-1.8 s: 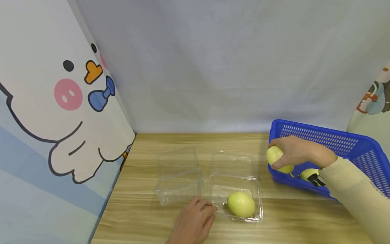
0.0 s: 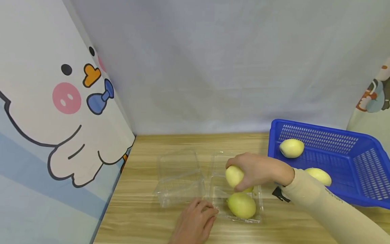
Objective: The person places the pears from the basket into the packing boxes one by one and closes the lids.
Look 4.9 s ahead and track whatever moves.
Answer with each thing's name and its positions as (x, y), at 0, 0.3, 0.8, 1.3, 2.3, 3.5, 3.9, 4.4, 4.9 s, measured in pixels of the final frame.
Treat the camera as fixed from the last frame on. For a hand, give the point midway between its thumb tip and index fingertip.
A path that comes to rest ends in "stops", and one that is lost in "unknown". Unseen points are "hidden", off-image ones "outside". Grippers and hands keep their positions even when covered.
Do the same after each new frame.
yellow pear: (238, 179) (233, 183) (227, 187) (222, 190) (220, 197) stops
right hand: (226, 178) (222, 181) (217, 185) (212, 190) (210, 194) (211, 192) (212, 187) (213, 180) (214, 171)

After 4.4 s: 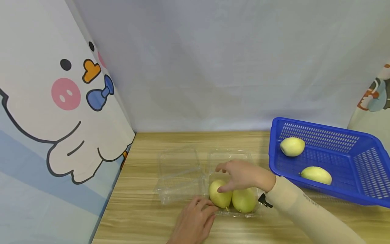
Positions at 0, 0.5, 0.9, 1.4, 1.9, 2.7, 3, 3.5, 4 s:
right hand: (214, 178) (215, 169) (215, 160) (221, 154) (224, 150) (226, 150) (227, 151) (226, 151) (226, 145)

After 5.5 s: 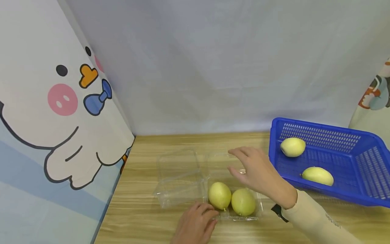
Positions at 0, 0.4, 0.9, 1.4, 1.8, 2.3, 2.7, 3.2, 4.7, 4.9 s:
left hand: (214, 211) (214, 212) (214, 211) (213, 212) (212, 210) (212, 215) (211, 215) (210, 212) (189, 194) (184, 192)
right hand: (225, 157) (226, 176) (225, 196) (227, 201) (228, 207) (243, 210) (246, 212) (249, 208) (247, 210) (246, 209)

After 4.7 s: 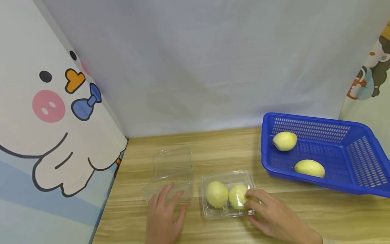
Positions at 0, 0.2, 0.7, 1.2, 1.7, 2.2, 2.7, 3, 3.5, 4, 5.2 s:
yellow pear: (285, 141) (285, 141) (285, 141) (285, 141) (285, 141) (285, 141) (285, 141) (285, 141) (284, 142) (289, 148) (293, 143)
left hand: (183, 194) (178, 192) (168, 188) (167, 189) (170, 196) (175, 201) stops
right hand: (241, 206) (240, 205) (243, 181) (253, 154) (262, 143) (267, 133) (268, 133) (269, 135) (272, 141) (276, 146) (280, 140)

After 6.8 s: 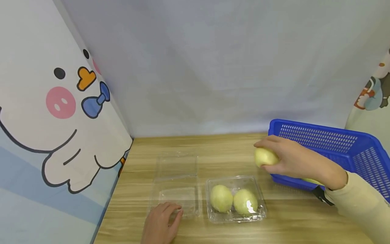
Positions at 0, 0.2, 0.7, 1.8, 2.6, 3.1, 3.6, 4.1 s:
yellow pear: (267, 158) (262, 160) (250, 169) (216, 193) (198, 201) (194, 197) (189, 199) (188, 202)
right hand: (253, 155) (249, 157) (237, 166) (205, 188) (189, 196) (185, 192) (181, 196) (180, 202)

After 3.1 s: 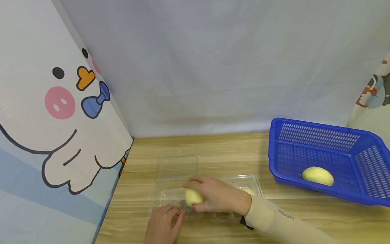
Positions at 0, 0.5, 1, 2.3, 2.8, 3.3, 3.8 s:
yellow pear: (195, 197) (191, 199) (189, 202) (189, 205) stops
right hand: (186, 192) (182, 196) (181, 202) (187, 184) (203, 168) (230, 152) (256, 143)

